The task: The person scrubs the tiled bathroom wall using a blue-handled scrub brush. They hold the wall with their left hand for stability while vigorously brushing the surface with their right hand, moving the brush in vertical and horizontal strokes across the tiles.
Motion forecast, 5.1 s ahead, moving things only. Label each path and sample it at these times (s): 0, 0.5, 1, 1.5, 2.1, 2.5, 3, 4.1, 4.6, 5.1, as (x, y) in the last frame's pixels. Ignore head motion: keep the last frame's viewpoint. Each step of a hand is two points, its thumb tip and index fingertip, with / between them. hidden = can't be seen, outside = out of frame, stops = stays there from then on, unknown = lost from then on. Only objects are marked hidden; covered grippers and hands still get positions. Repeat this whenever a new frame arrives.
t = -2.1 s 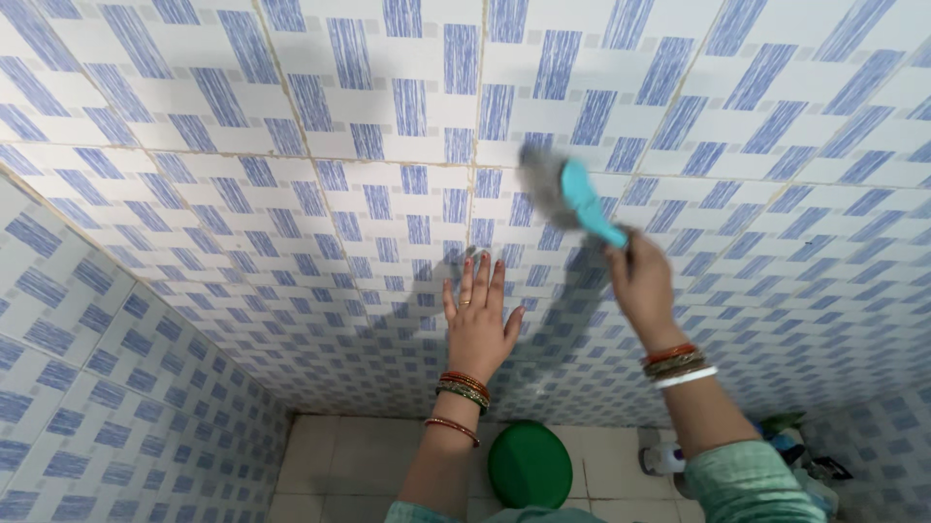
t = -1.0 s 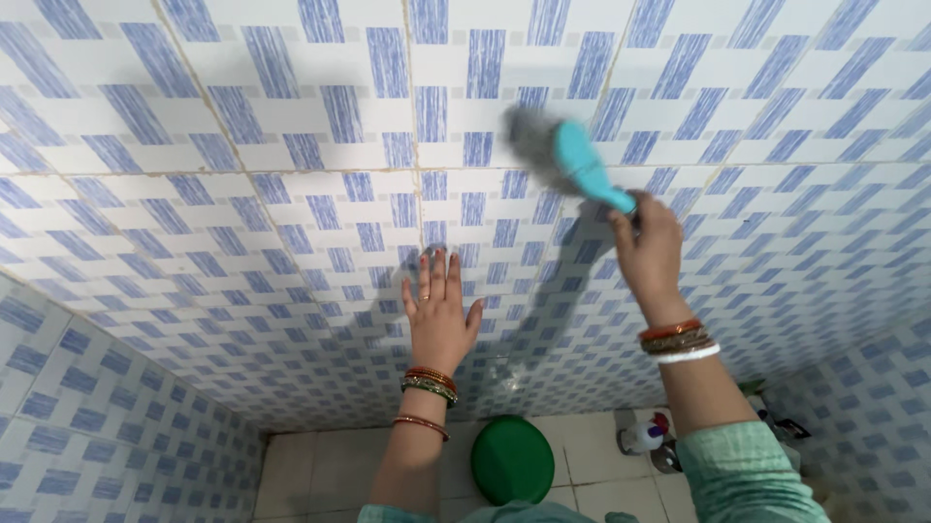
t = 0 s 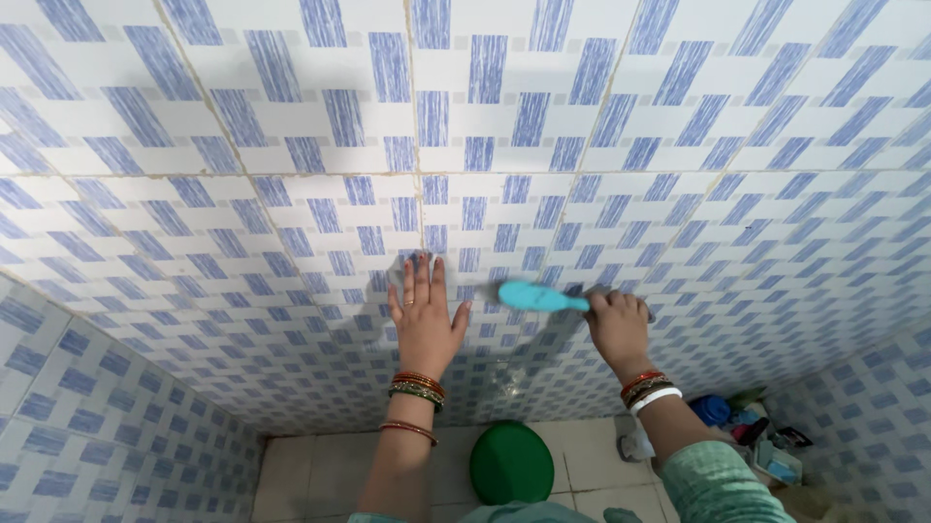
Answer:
blue-handled scrub brush: (541, 298) (591, 190) (534, 189) (511, 271) (509, 288) (537, 242) (539, 145) (548, 251) (597, 169) (669, 144)
left hand: (466, 301)/(437, 261) (470, 302)/(441, 262) (467, 301)/(438, 260) (468, 301)/(436, 262) (461, 302)/(434, 262) (450, 308)/(423, 267) (448, 310)/(425, 266) (487, 302)/(472, 253) (509, 229)/(519, 185) (492, 188)/(526, 157)
right hand: (584, 311)/(588, 298) (622, 233)/(635, 223) (586, 231)/(598, 218) (569, 288)/(573, 273) (562, 304)/(566, 292) (582, 272)/(589, 260) (566, 204)/(580, 190) (617, 266)/(613, 255) (578, 235)/(607, 201) (611, 208)/(655, 184)

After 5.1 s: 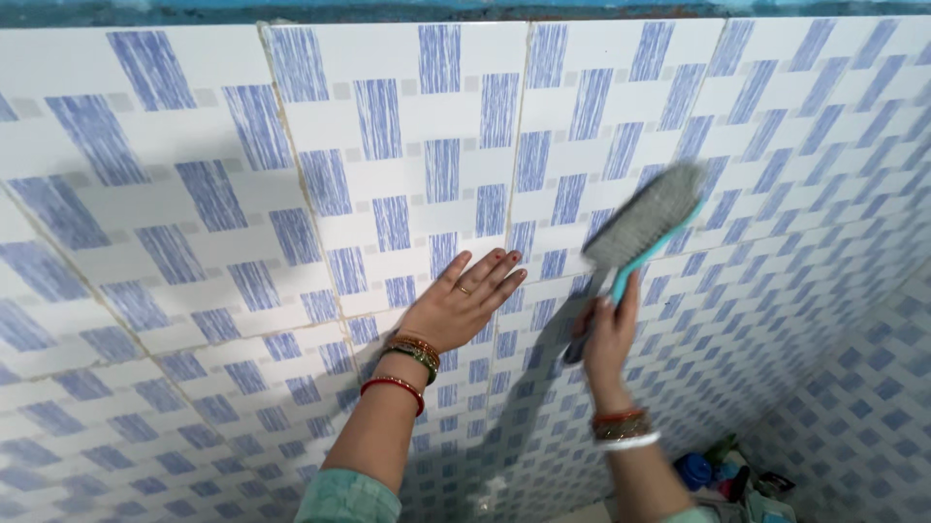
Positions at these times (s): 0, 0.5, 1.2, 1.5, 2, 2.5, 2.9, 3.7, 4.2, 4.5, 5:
blue-handled scrub brush: (640, 232) (622, 135) (565, 187) (556, 188) (560, 207) (563, 190) (560, 182) (552, 83) (599, 78) (599, 189) (606, 150)
left hand: (490, 303)/(519, 269) (469, 304)/(488, 265) (514, 307)/(531, 249) (501, 263)/(532, 219) (503, 270)/(536, 225) (511, 261)/(543, 212) (524, 255)/(540, 205) (527, 191)/(529, 131) (552, 177)/(568, 114) (536, 247)/(583, 196) (558, 222)/(581, 171)
right hand: (606, 298)/(636, 268) (579, 224)/(613, 190) (527, 263)/(559, 232) (543, 251)/(544, 234) (551, 257)/(601, 218) (550, 262)/(602, 219) (546, 264)/(598, 220) (544, 297)/(601, 220) (540, 291)/(601, 215) (543, 295)/(602, 221) (544, 300)/(602, 225)

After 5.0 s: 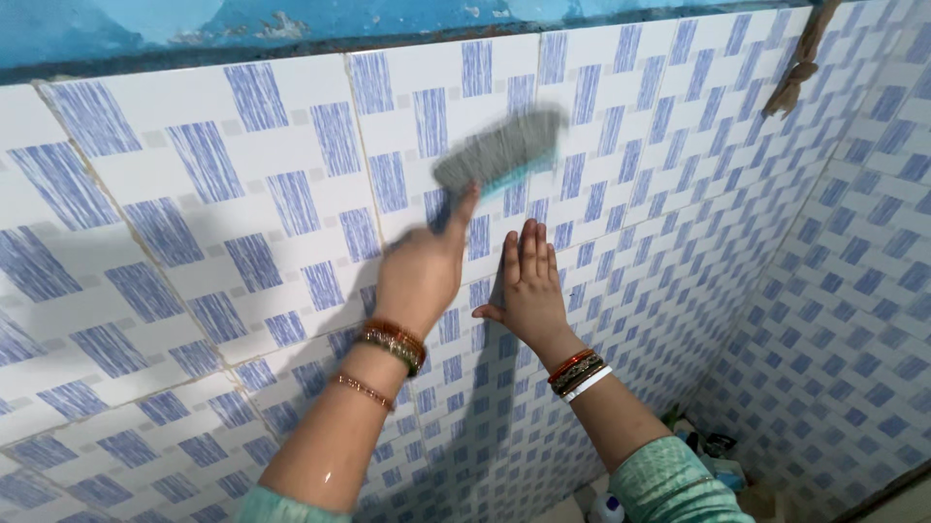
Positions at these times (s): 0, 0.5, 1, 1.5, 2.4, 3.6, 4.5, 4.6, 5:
blue-handled scrub brush: (495, 160) (439, 99) (472, 177) (453, 238) (466, 287) (500, 279) (475, 99) (480, 106) (488, 150)
left hand: (462, 237)/(473, 183) (425, 208)/(416, 143) (445, 250)/(448, 202) (428, 302)/(427, 254) (452, 349)/(443, 305) (473, 326)/(479, 284) (484, 159)/(464, 101) (485, 172)/(465, 118) (471, 224)/(457, 175)
right hand: (475, 316)/(518, 234) (482, 322)/(527, 242) (518, 329)/(528, 299) (513, 341)/(521, 318) (509, 355)/(510, 334) (523, 352)/(526, 330) stops

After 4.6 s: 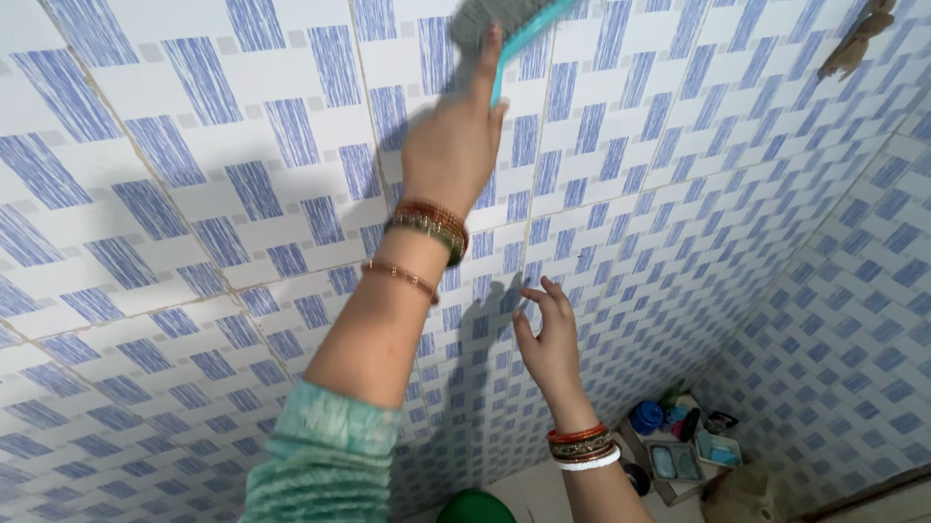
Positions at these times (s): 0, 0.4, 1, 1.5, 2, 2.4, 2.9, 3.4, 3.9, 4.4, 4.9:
blue-handled scrub brush: (509, 23) (511, 82) (480, 210) (459, 298) (470, 222) (461, 270) (425, 325) (459, 299) (482, 272) (467, 248) (426, 265)
left hand: (504, 109)/(488, 36) (480, 169)/(471, 108) (447, 264)/(451, 216) (430, 334)/(440, 295) (444, 291)/(433, 239) (418, 317)/(425, 287) (345, 267)/(363, 226) (321, 272)/(341, 231) (324, 274)/(342, 232) (331, 275)/(349, 232) (339, 278)/(355, 234)
right hand: (518, 312)/(523, 292) (513, 313)/(521, 289) (511, 318)/(520, 293) (507, 326)/(511, 304) (457, 341)/(446, 329) (429, 322)/(417, 302) (412, 374)/(381, 374) (441, 339)/(413, 348) (454, 311)/(431, 321) (444, 302)/(423, 316) (414, 324)/(401, 340)

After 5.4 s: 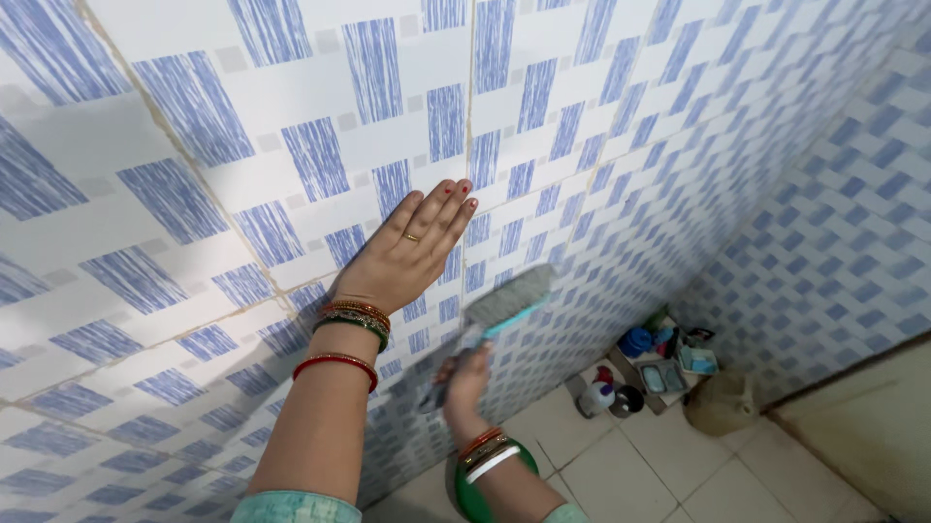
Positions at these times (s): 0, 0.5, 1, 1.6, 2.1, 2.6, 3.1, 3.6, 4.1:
blue-handled scrub brush: (506, 307) (541, 287) (534, 228) (561, 209) (543, 194) (518, 216) (480, 274) (507, 298) (539, 277)
right hand: (495, 341)/(462, 360) (530, 311)/(495, 320) (517, 278)/(479, 293) (541, 259)/(503, 275) (526, 254)/(488, 276) (498, 277)/(462, 297) (466, 323)/(437, 340) (488, 331)/(459, 352) (526, 306)/(494, 325)

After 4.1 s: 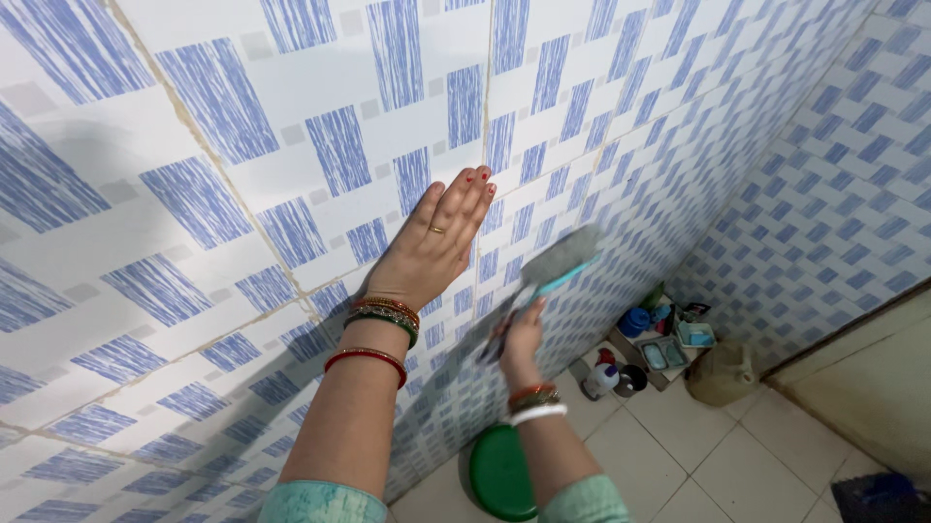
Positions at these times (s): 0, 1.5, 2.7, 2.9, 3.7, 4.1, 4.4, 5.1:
blue-handled scrub brush: (557, 266) (502, 312) (489, 263) (559, 210) (519, 282) (558, 233) (488, 299) (502, 249)
right hand: (546, 295)/(515, 317) (459, 365)/(467, 362) (441, 336)/(450, 335) (495, 272)/(499, 277) (467, 336)/(470, 340) (493, 283)/(494, 291) (436, 362)/(444, 371) (456, 326)/(462, 334)

